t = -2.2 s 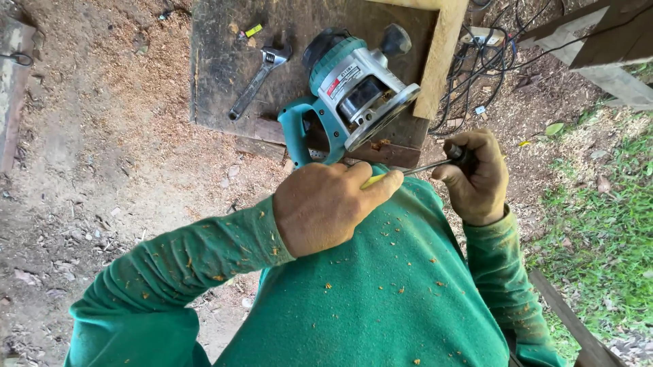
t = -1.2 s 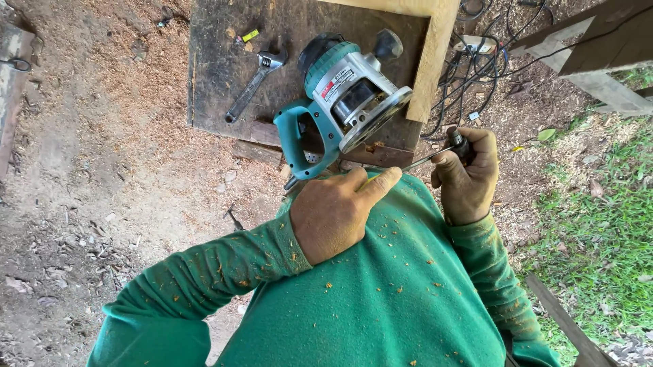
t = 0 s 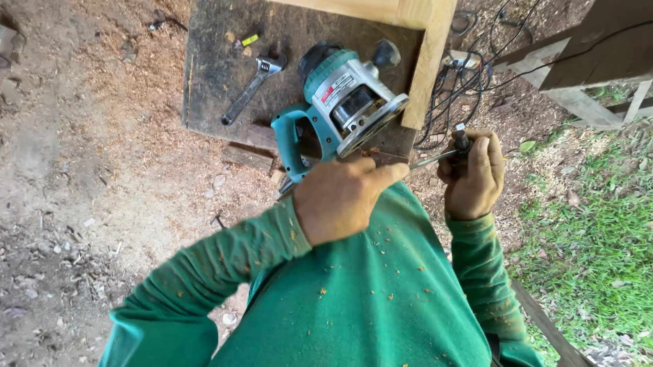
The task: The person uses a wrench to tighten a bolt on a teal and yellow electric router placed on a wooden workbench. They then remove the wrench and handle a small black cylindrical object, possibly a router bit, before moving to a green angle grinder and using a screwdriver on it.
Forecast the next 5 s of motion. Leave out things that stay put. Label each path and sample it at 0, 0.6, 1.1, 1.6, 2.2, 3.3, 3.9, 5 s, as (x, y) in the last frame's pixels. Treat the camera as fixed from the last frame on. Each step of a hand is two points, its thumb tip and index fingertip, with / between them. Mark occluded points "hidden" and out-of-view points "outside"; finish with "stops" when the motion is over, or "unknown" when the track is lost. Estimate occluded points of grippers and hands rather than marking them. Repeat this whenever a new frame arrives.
black and yellow router bit: (462, 143) (467, 157) (479, 158) (470, 157) (467, 133) (471, 169) (454, 181) outside
yellow-handled screwdriver: (410, 168) (405, 169) (427, 163) (440, 157) (461, 126) (268, 60) (290, 51) outside
left hand: (374, 187)/(405, 166) (368, 191)/(405, 173) (374, 195)/(414, 166) (377, 194)/(420, 164) (379, 175)/(403, 140) (257, 70)/(254, 46) (276, 67)/(274, 45) outside
right hand: (486, 138)/(461, 134) (497, 137)/(463, 144) (499, 131)/(477, 147) (499, 134)/(469, 146) (459, 142)/(462, 125) (463, 170)/(466, 164) (452, 184)/(450, 180) outside

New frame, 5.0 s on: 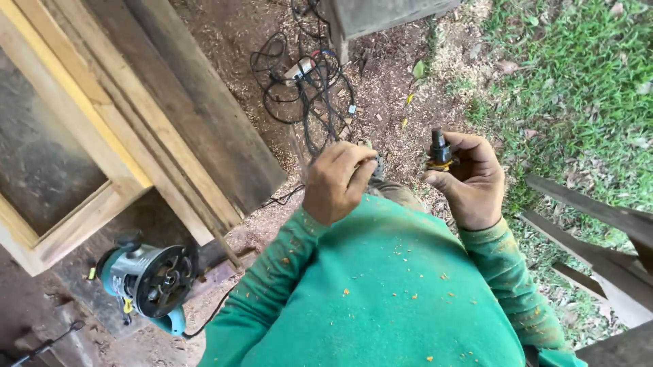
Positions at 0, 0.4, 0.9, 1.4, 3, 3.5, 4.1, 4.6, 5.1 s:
black and yellow router bit: (440, 152) (444, 143) (428, 127) (413, 103) hidden (466, 91) (469, 91) (462, 93) (464, 103)
wooden-handled chisel: hidden hidden hidden hidden hidden (443, 60) (448, 95) (443, 96) (448, 105)
left hand: (375, 161)/(376, 153) (429, 135)/(438, 120) (415, 117)/(426, 109) (405, 104)/(412, 94) unknown
right hand: (420, 177)/(446, 137) (422, 163)/(450, 130) (407, 140)/(434, 115) (399, 113)/(419, 97) unknown

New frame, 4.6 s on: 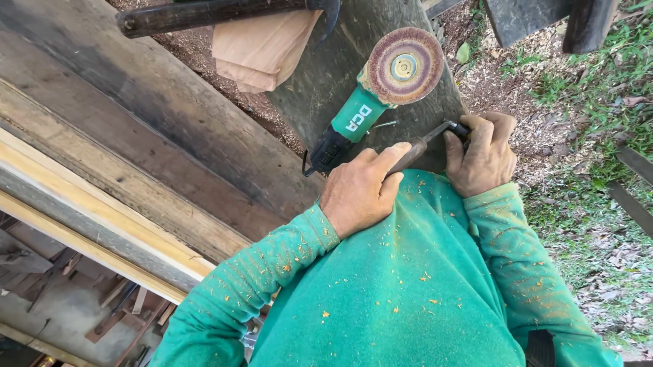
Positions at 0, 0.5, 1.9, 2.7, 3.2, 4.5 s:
black and yellow router bit: (459, 129) (461, 144) (457, 151) (456, 151) (458, 146) (452, 159)
wooden-handled chisel: (410, 155) (418, 166) (413, 177) (411, 177) (412, 173) (404, 175)
left hand: (397, 179)/(405, 148) (400, 195)/(414, 163) (398, 208)/(424, 171) (397, 211)/(422, 168) (399, 203)/(423, 164) (395, 203)/(411, 167)
right hand: (447, 134)/(468, 118) (446, 144)/(467, 133) (443, 154)/(462, 143) (442, 151)/(463, 142) (442, 148)/(464, 138) (433, 173)/(458, 148)

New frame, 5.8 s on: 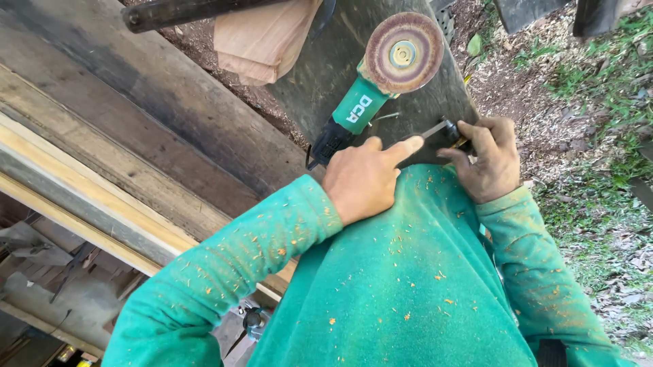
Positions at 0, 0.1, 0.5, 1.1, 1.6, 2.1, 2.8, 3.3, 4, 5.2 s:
wooden-handled chisel: (406, 145) (403, 150) (401, 158) (462, 107) (465, 111) (382, 159) (390, 179) (385, 180) (387, 185) (392, 182)
left hand: (392, 176)/(418, 137) (391, 176)/(408, 140) (398, 180)/(400, 147) (447, 142)/(442, 105) (441, 138)/(442, 108) (376, 178)/(381, 171) (379, 182)/(385, 202) (376, 180)/(379, 204) (372, 184)/(380, 208) (381, 181)/(389, 205)
right hand: (440, 147)/(461, 120) (440, 148)/(464, 115) (452, 147)/(469, 121) (460, 151)/(457, 131) (449, 156)/(447, 138) (451, 140)/(445, 119) (446, 149)/(440, 127) (441, 154)/(437, 132) (438, 163)/(435, 140) (434, 141)/(434, 133)

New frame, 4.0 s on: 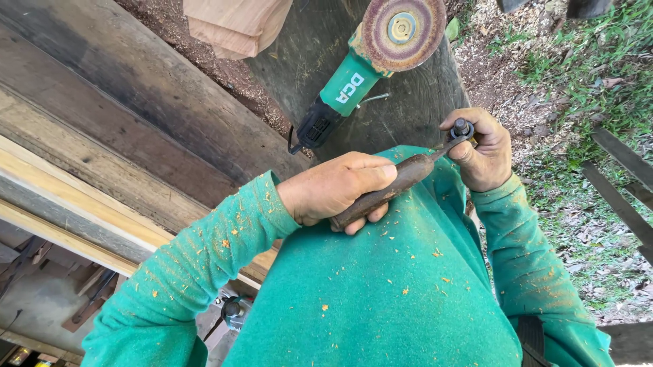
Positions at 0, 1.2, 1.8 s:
black and yellow router bit: (462, 131) (459, 118) (465, 142)
right hand: (451, 153)/(445, 126) (451, 129)/(446, 117) (443, 163)/(448, 136)

